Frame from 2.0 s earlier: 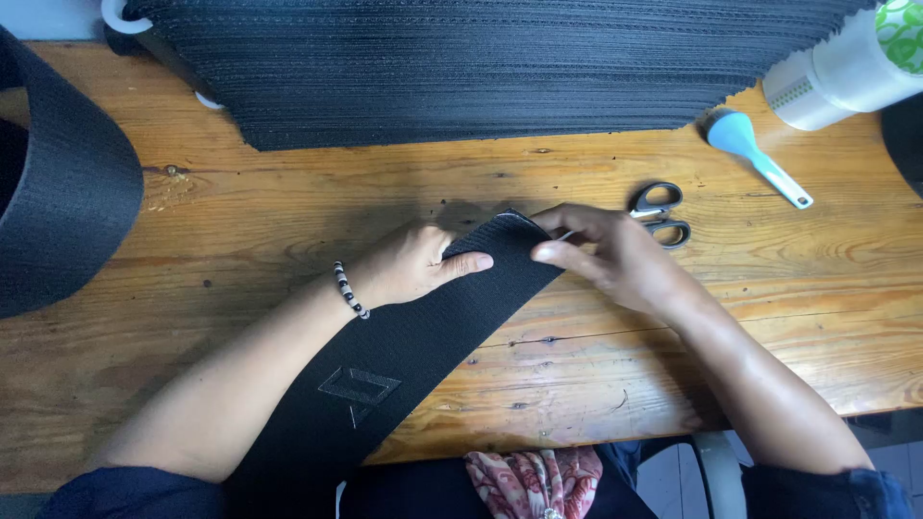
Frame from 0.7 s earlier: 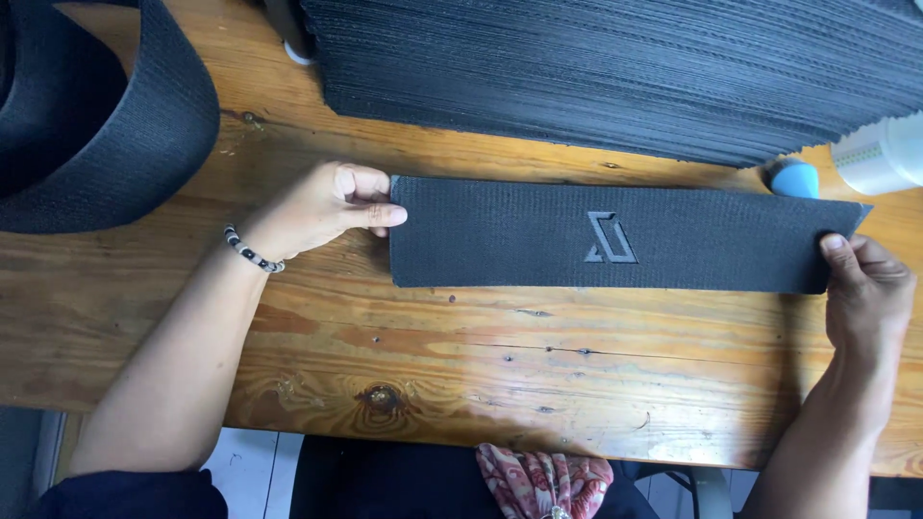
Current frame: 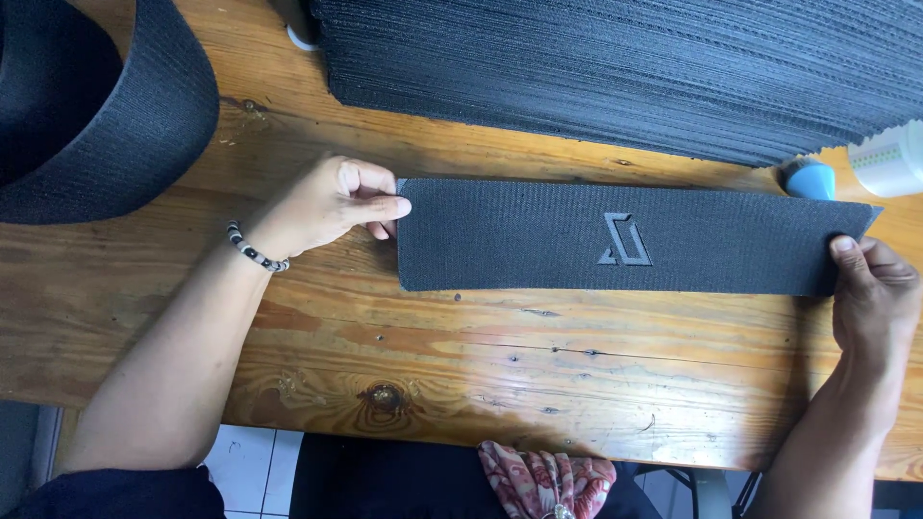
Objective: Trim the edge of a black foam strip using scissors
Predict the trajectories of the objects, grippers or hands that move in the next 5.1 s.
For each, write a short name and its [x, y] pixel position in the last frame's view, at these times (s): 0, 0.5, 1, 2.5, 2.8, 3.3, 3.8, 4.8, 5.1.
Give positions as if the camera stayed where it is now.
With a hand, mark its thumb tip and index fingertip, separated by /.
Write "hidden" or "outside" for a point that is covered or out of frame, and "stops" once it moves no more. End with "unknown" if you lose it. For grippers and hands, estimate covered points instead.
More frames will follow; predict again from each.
black foam strip with logo: [626, 239] [625, 230] [627, 224] [415, 342] [404, 356] [410, 335] [404, 333] [428, 336] [425, 338]
left hand: [409, 209]/[394, 228] [406, 196]/[395, 199] [408, 225]/[431, 183] [448, 301]/[461, 205] [595, 263]/[527, 264] [560, 257]/[517, 253] [548, 250]/[510, 254] [539, 232]/[485, 247] [533, 242]/[475, 236]
right hand: [840, 241]/[840, 257] [836, 240]/[836, 252] [838, 239]/[836, 253] [622, 244]/[632, 274] [582, 257]/[582, 268] [574, 255]/[575, 263] [588, 251]/[580, 248] [638, 246]/[627, 241] [745, 265]/[737, 237]

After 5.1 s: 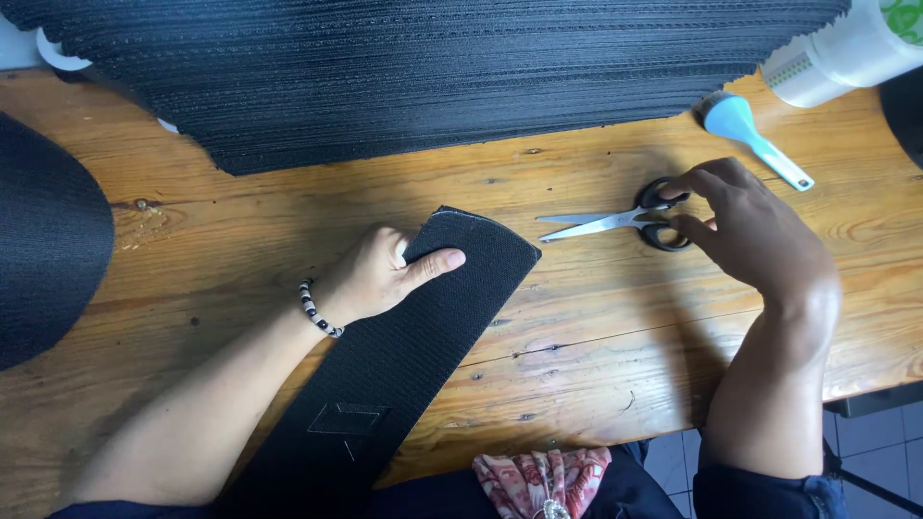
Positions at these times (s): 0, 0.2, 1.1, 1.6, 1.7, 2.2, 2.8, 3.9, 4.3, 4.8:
black foam strip with logo: [369, 389] [369, 387] [357, 379] stops
black-handled scissors: [629, 218] [618, 220] [595, 223] [605, 212] [609, 219] [565, 273] [549, 275] stops
left hand: [455, 260]/[396, 271] [454, 261]/[393, 273] [439, 246]/[383, 257] [435, 244]/[388, 260] [434, 241]/[388, 260] [433, 238]/[370, 255] [431, 227]/[395, 265] [423, 227]/[413, 257] [419, 230]/[417, 255] [427, 223]/[405, 260]
right hand: [678, 222]/[665, 195] [666, 241]/[656, 197] [637, 244]/[628, 218] [599, 265]/[593, 241] [614, 271]/[593, 263] [562, 325]/[568, 305] [536, 335]/[560, 305] [530, 324]/[558, 304] stops

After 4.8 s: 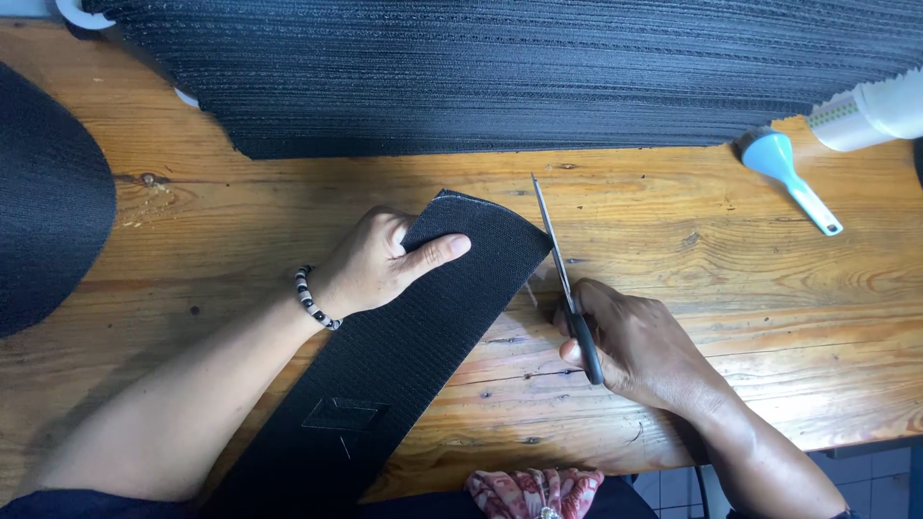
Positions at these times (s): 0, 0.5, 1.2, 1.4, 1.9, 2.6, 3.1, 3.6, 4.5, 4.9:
black-handled scissors: [568, 294] [568, 293] [576, 290] [579, 287] [574, 304] [572, 297] [591, 289] [574, 304] [571, 299] [570, 296]
left hand: [457, 232]/[426, 267] [450, 233]/[432, 264] [449, 239]/[438, 261] stops
right hand: [550, 347]/[572, 325] [550, 342]/[574, 330] [562, 335]/[583, 337] [568, 330]/[590, 336] [558, 353]/[583, 341] [557, 344]/[581, 333] [573, 333]/[598, 336] [559, 348]/[585, 341] [556, 345]/[584, 341] [562, 336]/[587, 339]

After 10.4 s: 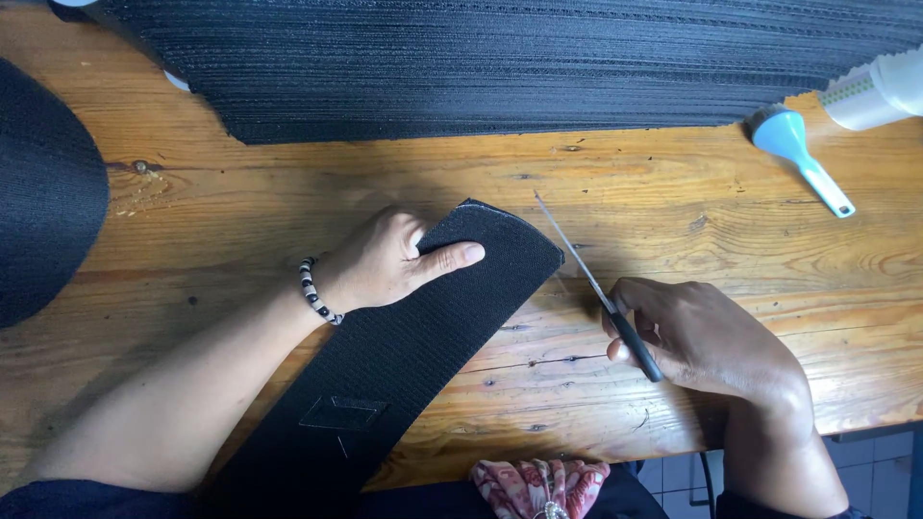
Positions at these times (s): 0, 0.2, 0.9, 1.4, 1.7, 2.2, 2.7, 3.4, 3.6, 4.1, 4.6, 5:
left hand: [474, 254]/[425, 260] [474, 259]/[413, 259] [475, 263]/[426, 264] [477, 270]/[413, 266] stops
right hand: [616, 339]/[619, 337] [615, 341]/[623, 342] [609, 369]/[639, 339] [610, 375]/[629, 337] [607, 374]/[627, 332] [601, 374]/[624, 325] [600, 373]/[622, 321] [601, 373]/[623, 319] [600, 373]/[623, 322] [600, 373]/[625, 325] [601, 382]/[630, 336] [605, 382]/[627, 337]

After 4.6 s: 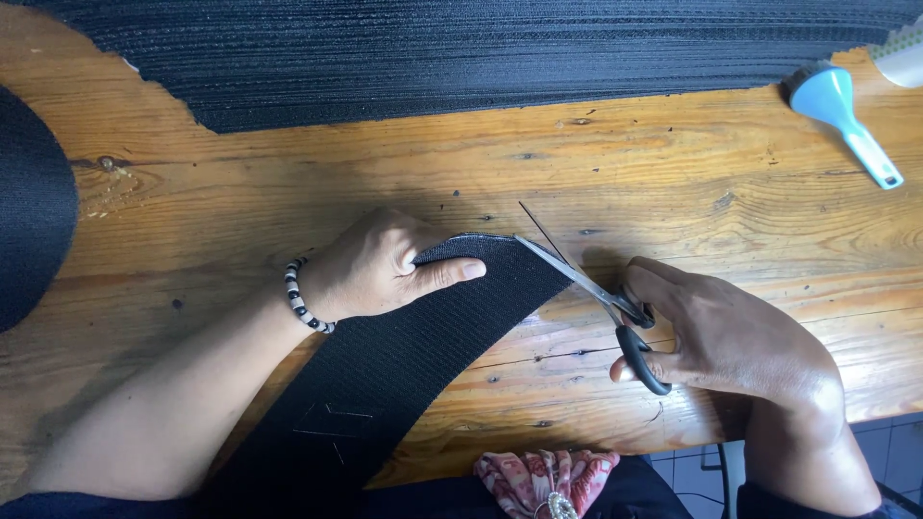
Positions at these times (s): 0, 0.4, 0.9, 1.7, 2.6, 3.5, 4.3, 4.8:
black foam strip with logo: [361, 394] [361, 394] [360, 393] [362, 394] [363, 395] [362, 395] [354, 400] [347, 410]
black-handled scissors: [609, 300] [609, 299] [608, 297] [604, 297] [601, 294] [644, 241] [625, 282] [621, 283]
left hand: [473, 272]/[425, 274] [473, 268]/[411, 270] [472, 268]/[407, 269] [472, 271]/[414, 273] [473, 271]/[409, 269] [474, 271]/[404, 269] stops
right hand: [612, 379]/[644, 329] [616, 378]/[640, 330] [617, 375]/[644, 333] [610, 377]/[641, 325] [610, 372]/[639, 319] [637, 303]/[647, 279] [647, 344]/[637, 309] [650, 350]/[624, 313]

